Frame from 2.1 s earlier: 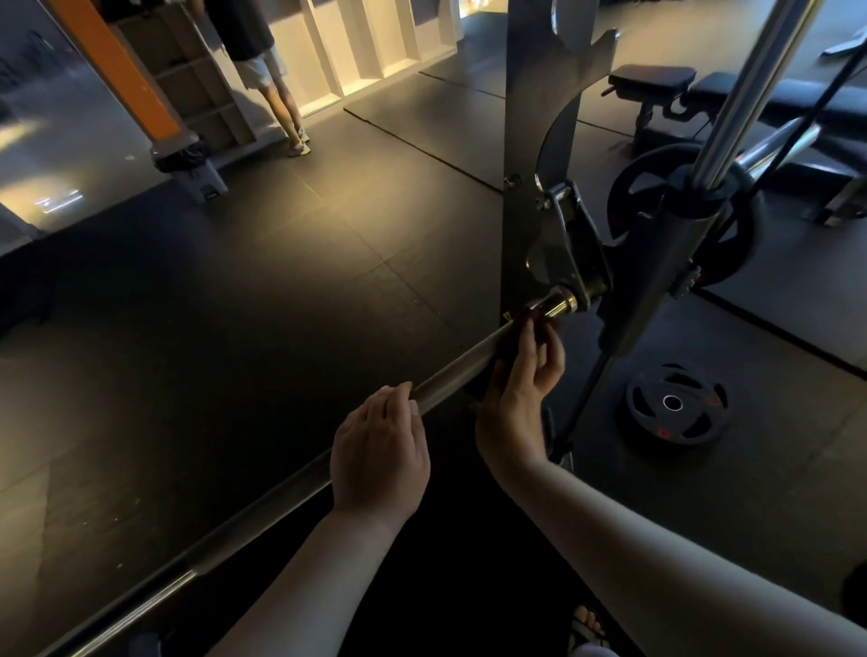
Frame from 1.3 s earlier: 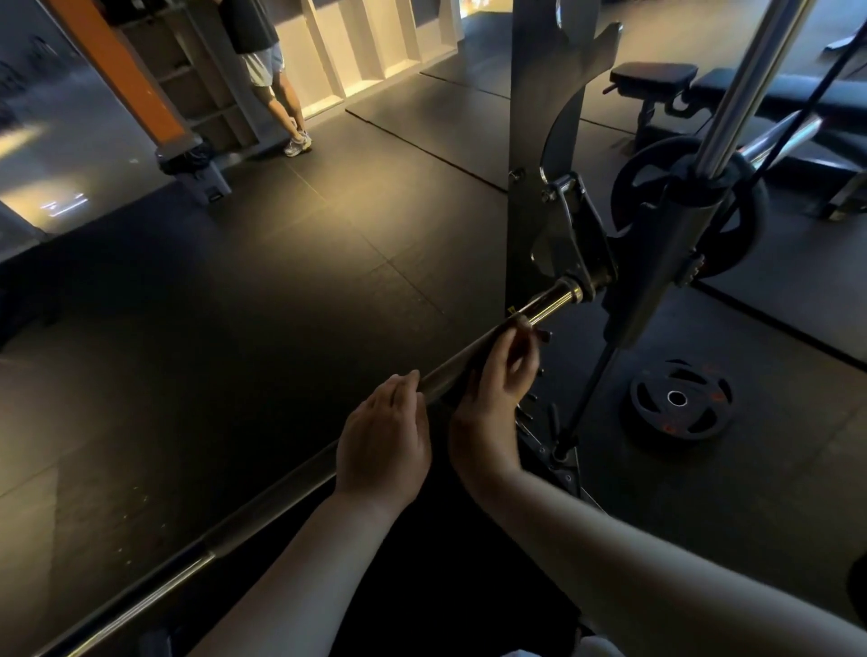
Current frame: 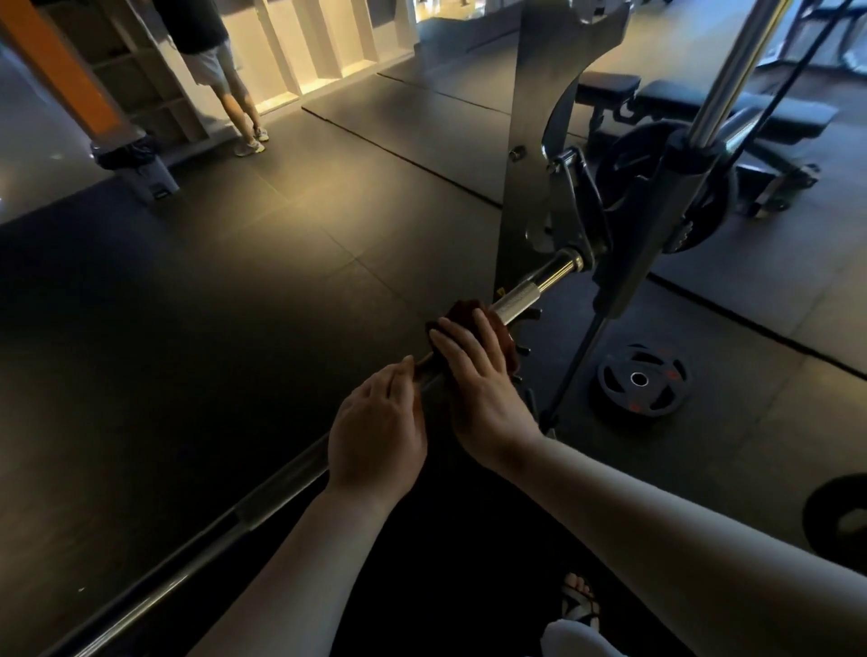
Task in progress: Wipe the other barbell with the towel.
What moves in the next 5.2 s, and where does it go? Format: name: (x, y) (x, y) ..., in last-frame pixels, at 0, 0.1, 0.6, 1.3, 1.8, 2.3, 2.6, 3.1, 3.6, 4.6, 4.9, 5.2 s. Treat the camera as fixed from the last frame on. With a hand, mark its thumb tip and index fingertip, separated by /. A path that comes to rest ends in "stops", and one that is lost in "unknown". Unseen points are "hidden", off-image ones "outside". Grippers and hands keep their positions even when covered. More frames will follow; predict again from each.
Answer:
dark red towel: (474, 336) (471, 325) (491, 326) (535, 296) (521, 308) (501, 325) (462, 355) (418, 393) (385, 419) (287, 495) (324, 475) (359, 419)
left hand: (421, 397)/(410, 359) (418, 396)/(408, 361) (416, 395)/(410, 353) (460, 350)/(459, 307) (461, 346)/(461, 308) (433, 367)/(442, 326) (397, 393)/(408, 349) (355, 428)/(372, 377) (296, 470)/(322, 420) (221, 518)/(252, 467) (220, 519)/(253, 469) (234, 505)/(261, 459)
right hand: (440, 382)/(435, 328) (460, 356)/(450, 314) (473, 336)/(499, 295) (519, 307)/(561, 273) (501, 321)/(547, 285) (485, 336)/(529, 302) (444, 369)/(494, 332) (393, 405)/(448, 369) (363, 437)/(419, 399) (254, 515)/(318, 456) (275, 535)/(288, 460) (337, 455)/(339, 404)

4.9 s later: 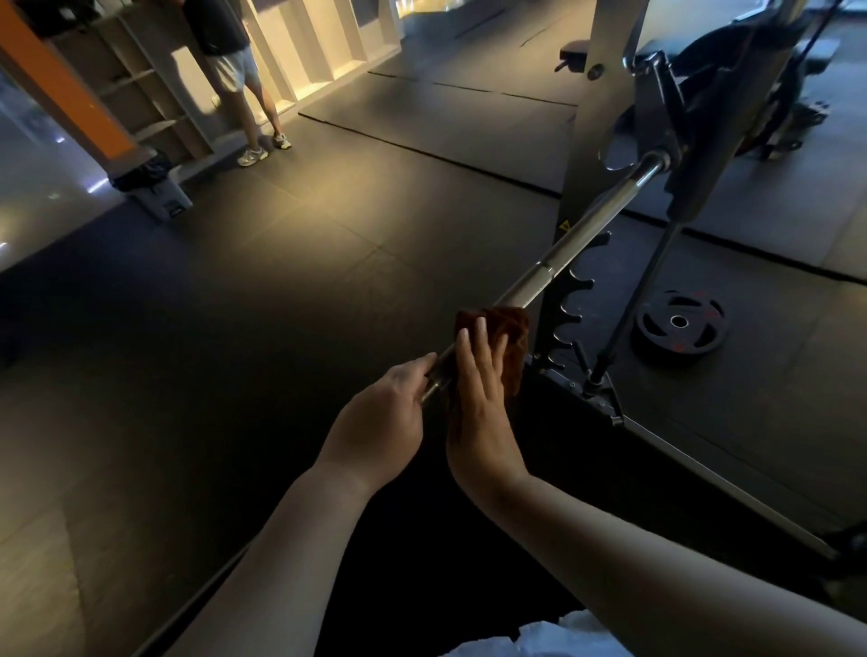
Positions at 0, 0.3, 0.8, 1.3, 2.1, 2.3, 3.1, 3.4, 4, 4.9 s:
dark red towel: (496, 341) (518, 293) (529, 275) (556, 246) (639, 182) (646, 173) (632, 196) (640, 186) (609, 219) (555, 279)
left hand: (421, 379)/(433, 343) (433, 364)/(438, 334) (485, 329)/(484, 301) (524, 295)/(515, 266) (574, 235)/(560, 218) (581, 224)/(564, 211) (577, 231)/(564, 214) (567, 248)/(559, 215) (530, 288)/(528, 249) (485, 332)/(485, 289)
right hand: (452, 403)/(467, 328) (503, 324)/(495, 284) (500, 286)/(492, 283) (535, 260)/(525, 263) (623, 164)/(616, 173) (632, 194)/(622, 176) (616, 209)/(645, 183) (634, 189)/(656, 175) (596, 226)/(628, 208) (535, 284)/(578, 267)

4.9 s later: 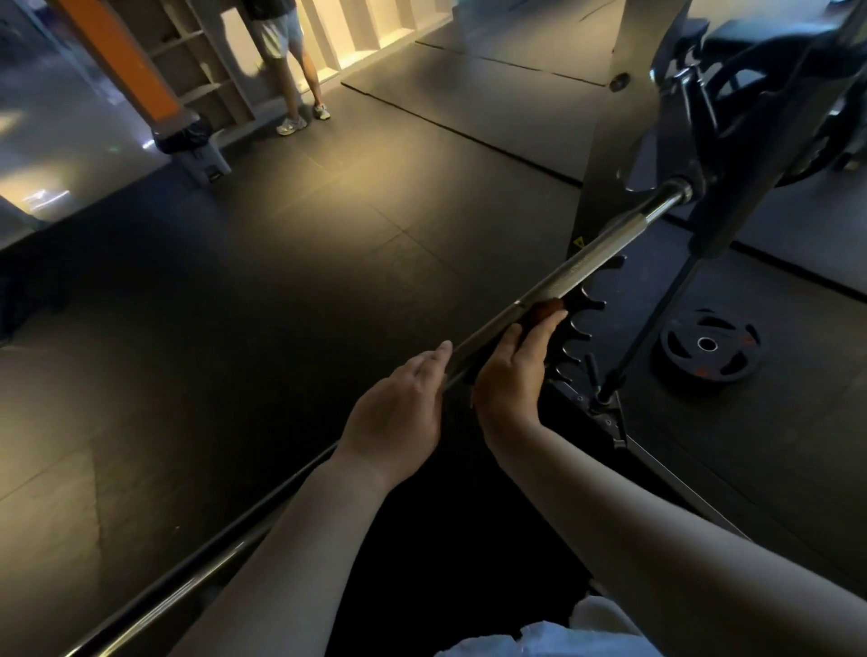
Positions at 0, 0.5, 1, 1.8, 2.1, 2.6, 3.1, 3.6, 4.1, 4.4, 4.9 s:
dark red towel: (534, 321) (498, 339) (435, 390) (359, 442) (319, 467) (292, 490) (258, 510) (275, 516) (257, 535) (237, 530) (121, 616)
left hand: (442, 377)/(451, 328) (404, 407)/(415, 351) (351, 445)/(364, 389) (291, 498)/(303, 442) (273, 516)/(284, 462) (246, 539)/(251, 486) (226, 558)/(212, 509) (260, 523)/(252, 496) (252, 537)/(234, 509) (270, 511)/(239, 501) (165, 588)/(145, 570)
right hand: (510, 325)/(563, 309) (472, 354)/(529, 328) (388, 409)/(444, 359) (340, 463)/(329, 415) (286, 499)/(288, 454) (259, 524)/(262, 479) (244, 527)/(231, 478) (343, 452)/(352, 424) (314, 476)/(322, 453) (277, 499)/(278, 473) (210, 569)/(216, 530)

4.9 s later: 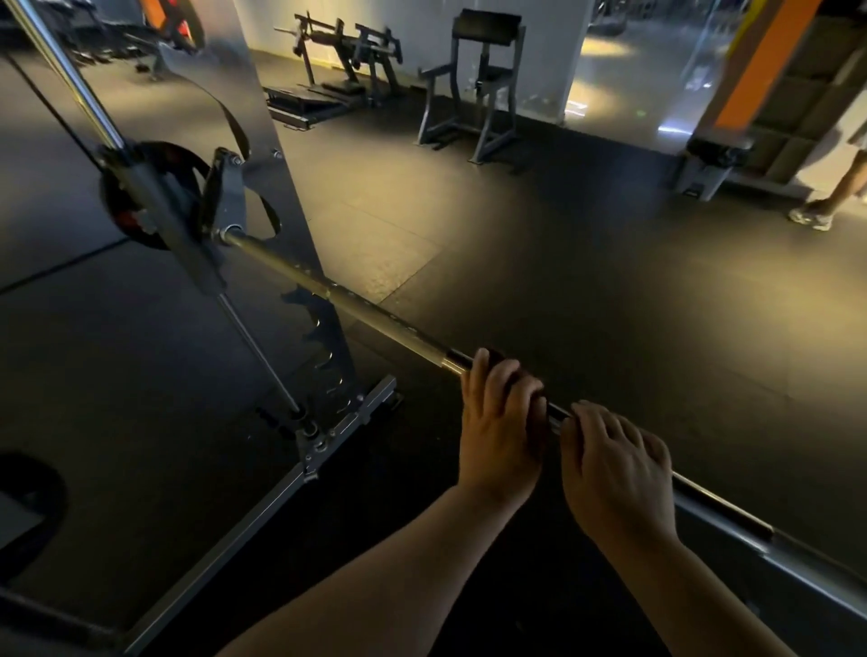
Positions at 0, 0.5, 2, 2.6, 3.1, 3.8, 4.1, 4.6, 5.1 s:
dark red towel: (504, 382) (423, 336) (389, 325) (392, 324) (374, 318) (380, 322) (358, 303) (350, 297) (369, 308)
left hand: (535, 404)/(532, 380) (440, 354)/(444, 336) (396, 305)/(396, 310) (400, 306)/(398, 317) (398, 303)/(394, 313) (394, 335)/(401, 318) (367, 325)/(373, 301) (366, 300)/(370, 304) (392, 312)/(398, 317)
right hand: (569, 434)/(571, 415) (476, 377)/(484, 359) (436, 353)/(449, 347) (435, 351)/(445, 340) (435, 355)/(446, 343) (413, 337)/(425, 321) (416, 344)/(429, 337) stops

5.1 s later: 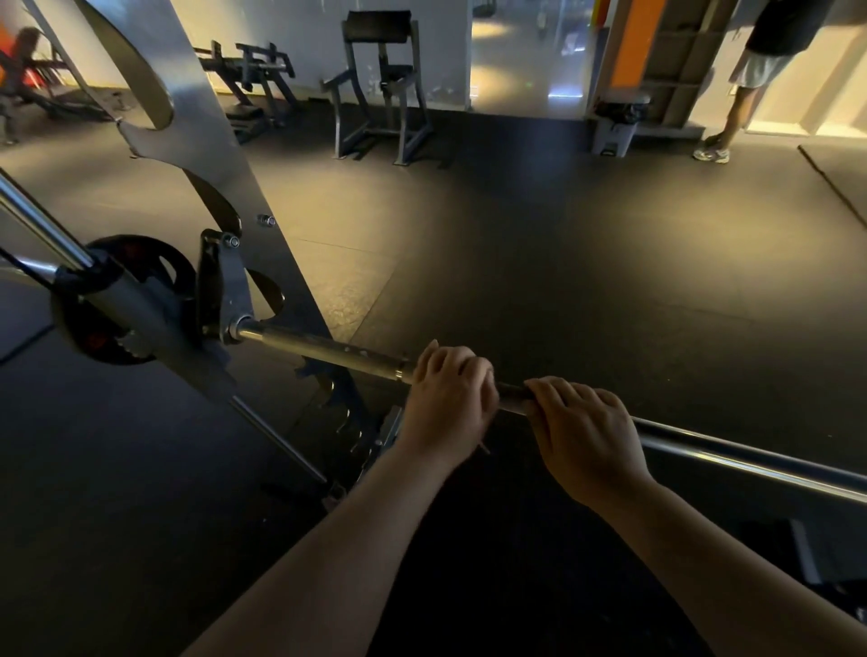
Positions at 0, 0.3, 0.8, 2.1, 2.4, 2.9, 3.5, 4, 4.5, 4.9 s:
dark red towel: (458, 379) (423, 370) (458, 383) (378, 358) (367, 358) (350, 351) (304, 340) (266, 330) stops
left hand: (492, 379)/(490, 379) (452, 352)/(444, 363) (487, 384)/(483, 379) (393, 358)/(396, 349) (378, 360)/(384, 349) (367, 344)/(371, 341) (309, 326)/(318, 328) (275, 327)/(285, 322) (282, 315)/(293, 327) (274, 319)/(287, 315)
right hand: (533, 411)/(531, 391) (532, 406)/(529, 390) (536, 388)/(539, 404) (481, 373)/(486, 387) (440, 363)/(452, 380) (405, 358)/(415, 368) (388, 348)/(400, 361) (380, 351)/(390, 349) stops

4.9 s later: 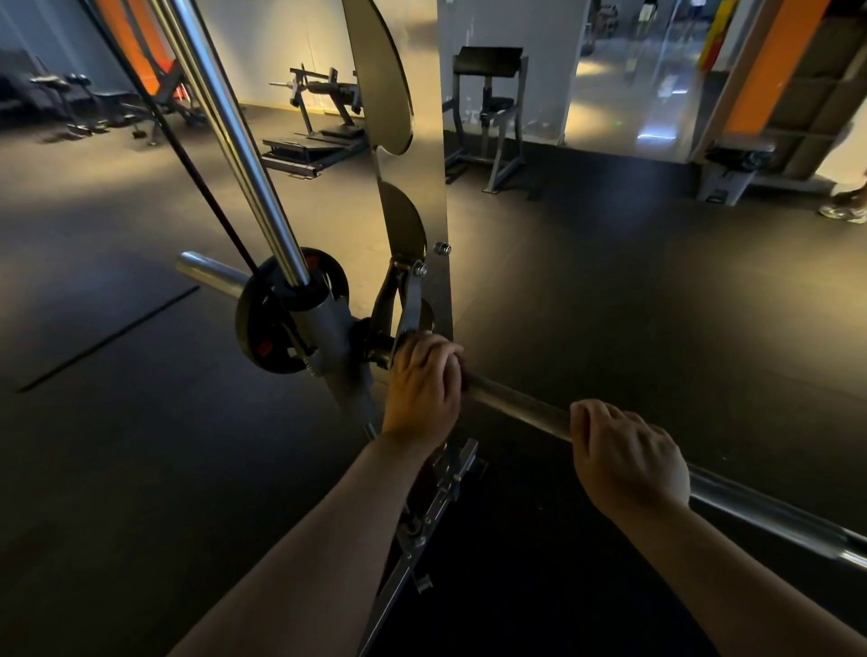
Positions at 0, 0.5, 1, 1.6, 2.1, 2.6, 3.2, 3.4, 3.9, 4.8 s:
dark red towel: (433, 363) (441, 365) (476, 382) (598, 436) (671, 464) (680, 467) (654, 461) (641, 454) (549, 417) (463, 382)
left hand: (449, 356)/(455, 352) (457, 362)/(463, 367) (496, 373)/(496, 381) (637, 447)/(628, 447) (719, 473)/(702, 468) (748, 501)/(707, 457) (745, 471)/(623, 435) (734, 485)/(644, 453) (594, 427)/(529, 404) (495, 382)/(469, 351)
right hand: (577, 409)/(576, 414) (579, 410)/(578, 418) (590, 411)/(600, 439) (669, 456)/(667, 454) (762, 494)/(765, 509) (782, 509)/(771, 511) (710, 474)/(664, 442) (661, 455)/(619, 421) (582, 417)/(548, 396) (579, 430)/(550, 401)

